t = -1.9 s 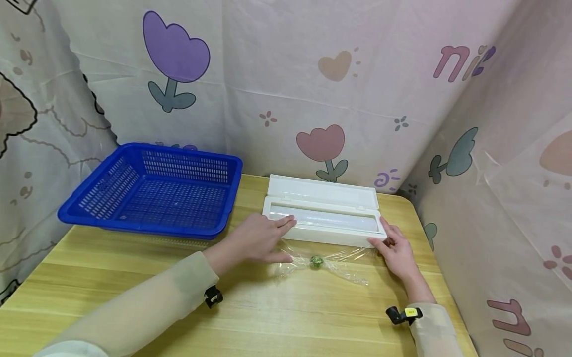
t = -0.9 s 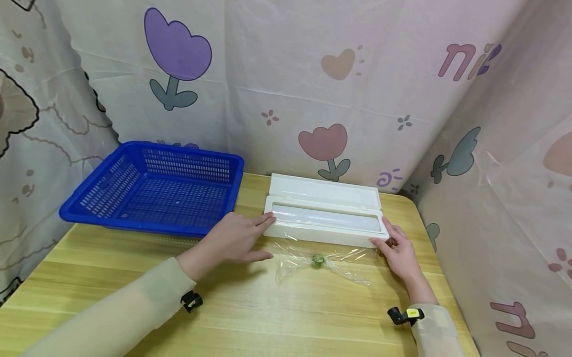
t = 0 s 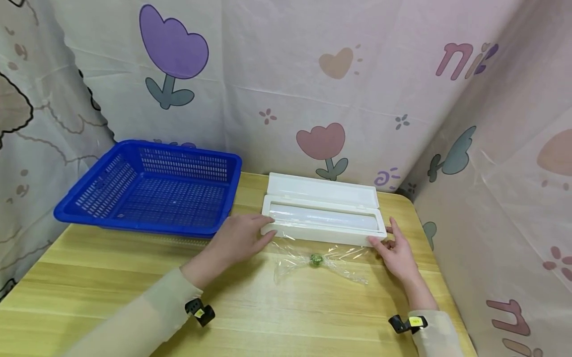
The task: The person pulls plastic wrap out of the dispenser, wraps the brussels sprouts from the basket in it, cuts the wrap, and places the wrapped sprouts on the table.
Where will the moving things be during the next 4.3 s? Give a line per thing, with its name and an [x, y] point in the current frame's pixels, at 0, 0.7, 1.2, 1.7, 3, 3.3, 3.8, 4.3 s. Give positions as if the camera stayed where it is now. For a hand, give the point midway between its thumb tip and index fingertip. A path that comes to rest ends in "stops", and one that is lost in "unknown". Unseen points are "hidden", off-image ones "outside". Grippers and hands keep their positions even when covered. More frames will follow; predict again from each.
left hand: [269, 229] [267, 233] [267, 231] [269, 249] [258, 281] [259, 284] [263, 280] [311, 268]
right hand: [378, 229] [366, 243] [367, 243] [371, 258] [366, 291] [372, 286] [375, 281] [331, 266]

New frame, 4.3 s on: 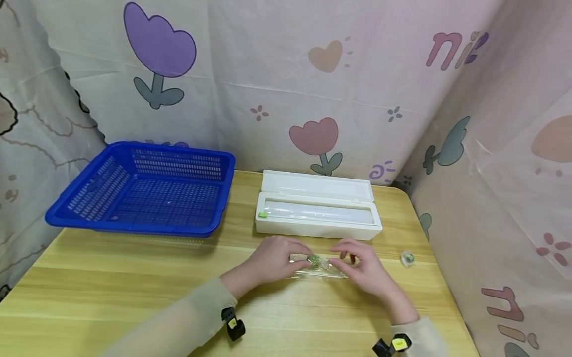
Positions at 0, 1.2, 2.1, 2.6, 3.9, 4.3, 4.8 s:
clear plastic wrap sheet: [319, 266] [314, 259] [314, 256] [313, 256] [314, 258] [313, 263] [317, 282]
right hand: [326, 261] [308, 263] [307, 259] [307, 258] [308, 262] [309, 262] [308, 267]

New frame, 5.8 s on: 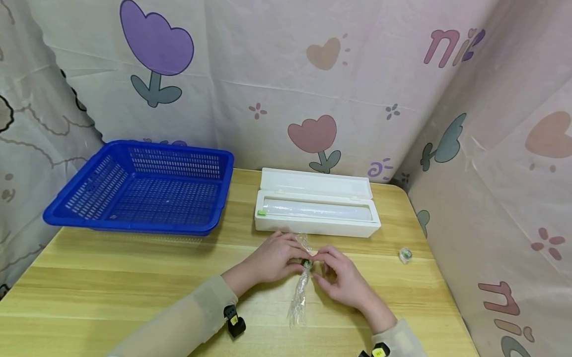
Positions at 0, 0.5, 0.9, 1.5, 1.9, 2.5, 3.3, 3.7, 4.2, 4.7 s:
clear plastic wrap sheet: [302, 281] [301, 281] [308, 258] [305, 247] [304, 247] [304, 247] [307, 254] [307, 266] [306, 269] [312, 266]
right hand: [307, 272] [298, 282] [305, 272] [305, 257] [303, 253] [301, 254] [304, 261] [303, 266] [303, 274] [303, 276]

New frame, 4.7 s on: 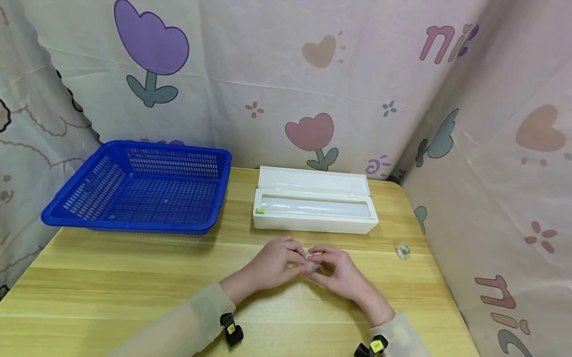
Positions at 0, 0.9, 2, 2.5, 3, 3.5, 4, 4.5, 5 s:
brussels sprout: [310, 264] [310, 258] [309, 255] [310, 256] [309, 258] [310, 255] [309, 252] stops
clear plastic wrap sheet: [310, 264] [310, 258] [309, 255] [310, 256] [309, 258] [310, 255] [309, 252] stops
left hand: [304, 271] [304, 259] [302, 255] [304, 261] [305, 261] [304, 260] [304, 253] stops
right hand: [301, 273] [304, 261] [302, 258] [303, 261] [304, 261] [302, 260] [302, 257] stops

